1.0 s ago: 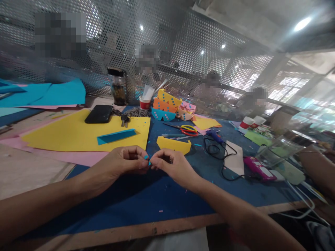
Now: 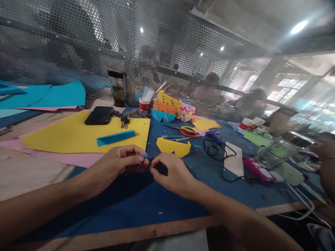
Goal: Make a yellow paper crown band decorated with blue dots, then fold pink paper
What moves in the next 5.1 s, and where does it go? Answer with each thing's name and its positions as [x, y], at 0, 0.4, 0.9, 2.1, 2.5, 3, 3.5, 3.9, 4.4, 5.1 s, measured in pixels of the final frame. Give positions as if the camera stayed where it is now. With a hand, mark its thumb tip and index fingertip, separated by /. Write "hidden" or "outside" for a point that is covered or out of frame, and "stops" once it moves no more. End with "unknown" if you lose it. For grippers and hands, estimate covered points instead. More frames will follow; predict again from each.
red and yellow scissors: [183, 130] [183, 130] [183, 130] [183, 130] [186, 126] [189, 120] [158, 153] [154, 163] stops
tiny blue paper piece: [145, 156] [147, 159] [149, 163] [146, 161] [146, 159] [141, 152] [134, 139] [134, 140] [133, 141] [132, 137]
left hand: [147, 157]/[145, 158] [149, 159]/[148, 161] [152, 166]/[153, 166] [149, 160]/[143, 164] [147, 159]/[141, 162] [144, 151]/[139, 155] [139, 139]/[134, 144] [135, 141]/[132, 144] [136, 141]/[133, 146] [137, 142]/[135, 143]
right hand: [152, 170]/[152, 171] [154, 161]/[154, 160] [151, 164]/[151, 163] [187, 125]/[185, 126] unknown

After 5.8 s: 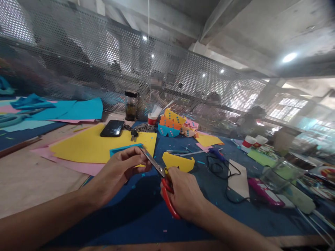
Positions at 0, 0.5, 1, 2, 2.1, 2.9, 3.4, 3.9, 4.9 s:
red and yellow scissors: [165, 176] [165, 177] [165, 177] [170, 168] [172, 166] [190, 143] [187, 144] stops
tiny blue paper piece: [145, 151] [145, 151] [145, 151] [149, 157] [150, 157] hidden hidden hidden hidden
left hand: [148, 157]/[147, 156] [149, 157]/[148, 156] [149, 157]/[148, 156] [150, 158]/[147, 160] [151, 159]/[148, 161] [154, 169]/[151, 171] [151, 170]/[149, 172] [141, 171]/[144, 171] unknown
right hand: [164, 185]/[168, 183] [165, 186]/[167, 184] [165, 186]/[168, 184] [169, 176]/[174, 180] [170, 173]/[176, 177] [187, 149]/[194, 148] [187, 147]/[191, 147] [188, 148]/[190, 144] [188, 150]/[190, 148]

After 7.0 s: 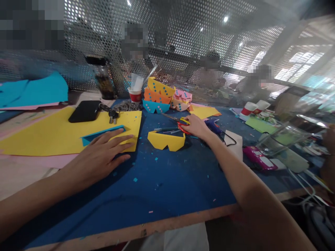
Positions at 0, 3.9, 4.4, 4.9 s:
small narrow blue paper strip: [194, 137] [194, 137] [195, 137] [198, 128]
long folded blue paper strip: [102, 134] hidden hidden [113, 128]
right hand: [181, 125]/[182, 121] [191, 127]/[185, 127] [194, 136]/[194, 138] [195, 128]/[192, 128]

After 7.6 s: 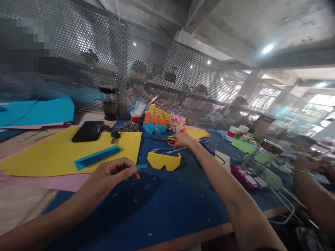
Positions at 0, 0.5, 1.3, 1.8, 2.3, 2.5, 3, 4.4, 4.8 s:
red and yellow scissors: [169, 140] [181, 132] [166, 154] [161, 161] [159, 169] [159, 173] [160, 176] stops
small narrow blue paper strip: [141, 167] [140, 166] [141, 170] [143, 177] [134, 162] stops
left hand: [138, 167]/[135, 175] [137, 166]/[135, 174] [142, 172]/[141, 170] [146, 178]/[140, 180] [136, 162]/[131, 166] [134, 162]/[130, 164] [134, 162]/[132, 162] [135, 164]/[134, 162] [135, 164]/[134, 163]
right hand: [173, 143]/[173, 138] [183, 135]/[184, 131] [144, 172]/[155, 167] [141, 178]/[150, 175] [152, 179]/[160, 178] [156, 181]/[162, 178] [155, 183]/[163, 179] [156, 184]/[164, 182] [157, 184]/[164, 183]

